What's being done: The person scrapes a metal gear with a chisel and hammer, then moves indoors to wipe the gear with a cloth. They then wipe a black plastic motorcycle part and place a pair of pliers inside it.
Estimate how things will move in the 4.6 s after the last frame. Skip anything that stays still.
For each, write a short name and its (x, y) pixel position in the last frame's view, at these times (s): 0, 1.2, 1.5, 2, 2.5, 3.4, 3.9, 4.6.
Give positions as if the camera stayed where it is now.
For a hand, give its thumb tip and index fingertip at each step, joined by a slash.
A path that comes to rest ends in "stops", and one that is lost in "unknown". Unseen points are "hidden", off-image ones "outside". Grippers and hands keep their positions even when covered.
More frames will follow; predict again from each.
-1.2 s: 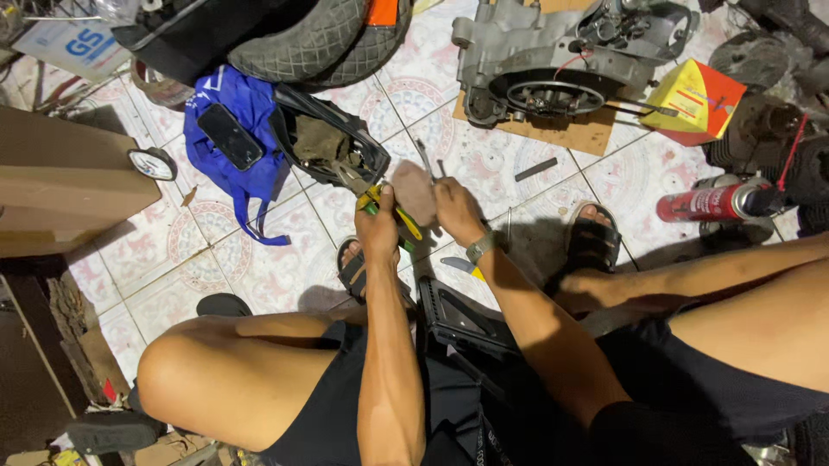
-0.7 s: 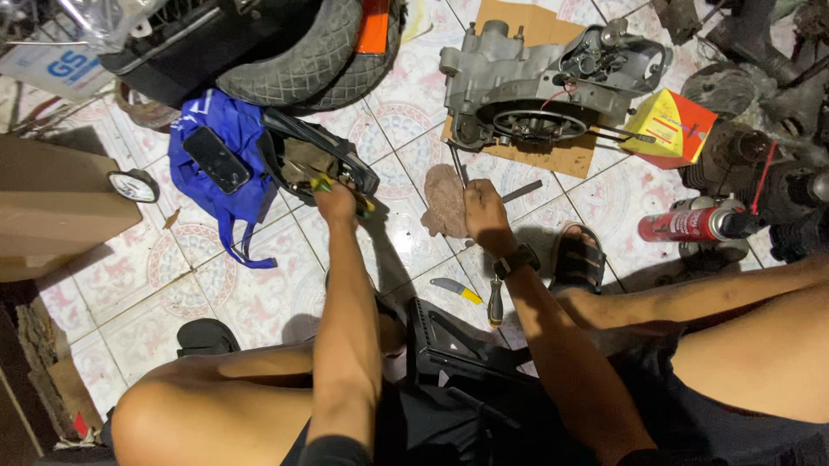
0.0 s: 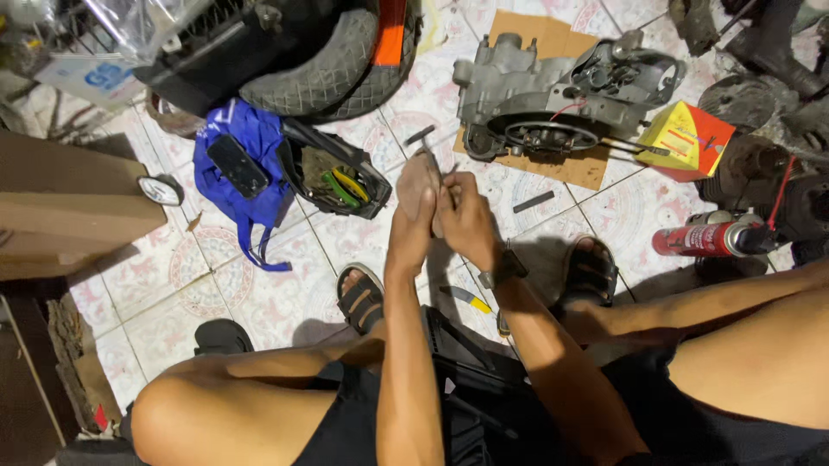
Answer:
pinkish-brown cloth: (416, 186) (412, 203) (380, 213) (339, 236) (336, 234) (325, 235) (335, 241) (309, 203)
metal T-handle wrench: (429, 155) (411, 177) (400, 177) (329, 152) hidden hidden hidden hidden
left hand: (426, 181)/(427, 184) (401, 193)/(420, 190) (376, 204)/(407, 212) (309, 233)/(346, 250) (296, 223)/(334, 253) (286, 219)/(328, 247) (297, 230)/(334, 264) (318, 193)/(316, 213)
right hand: (441, 199)/(443, 193) (433, 208)/(426, 198) (392, 201)/(395, 206) (338, 176)/(347, 175) (342, 161)/(344, 171) (349, 192)/(346, 166) (339, 211)/(351, 210) (339, 196)/(342, 181)

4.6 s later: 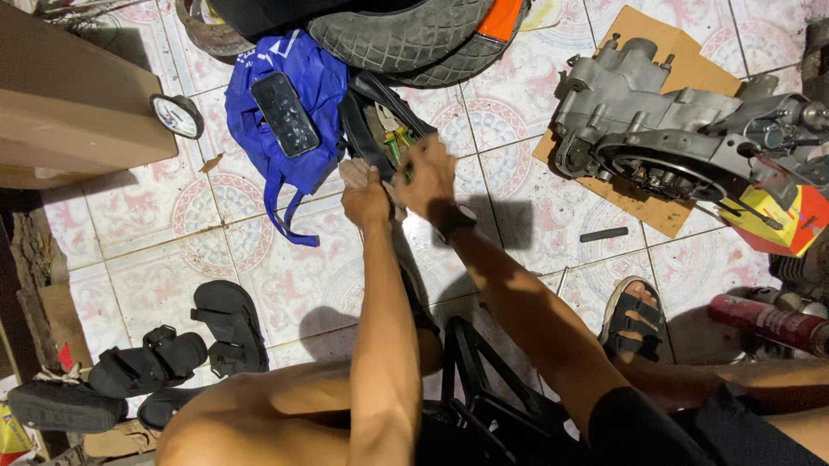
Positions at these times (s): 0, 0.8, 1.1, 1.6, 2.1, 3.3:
pinkish-brown cloth: (361, 177) (396, 192) (399, 188) (395, 191) (394, 199) (451, 196)
black tool pouch: (387, 136) (435, 178) (433, 177) (433, 179) (434, 184) (470, 167)
left hand: (377, 170)/(364, 189) (417, 197)/(413, 203) (423, 196)/(405, 199) (414, 195)/(401, 202) (418, 200)/(407, 204) (432, 174)/(431, 177)
right hand: (401, 180)/(410, 164) (474, 200)/(473, 198) (473, 196)/(476, 192) (466, 197)/(474, 202) (460, 212)/(470, 193) (475, 234)/(471, 198)

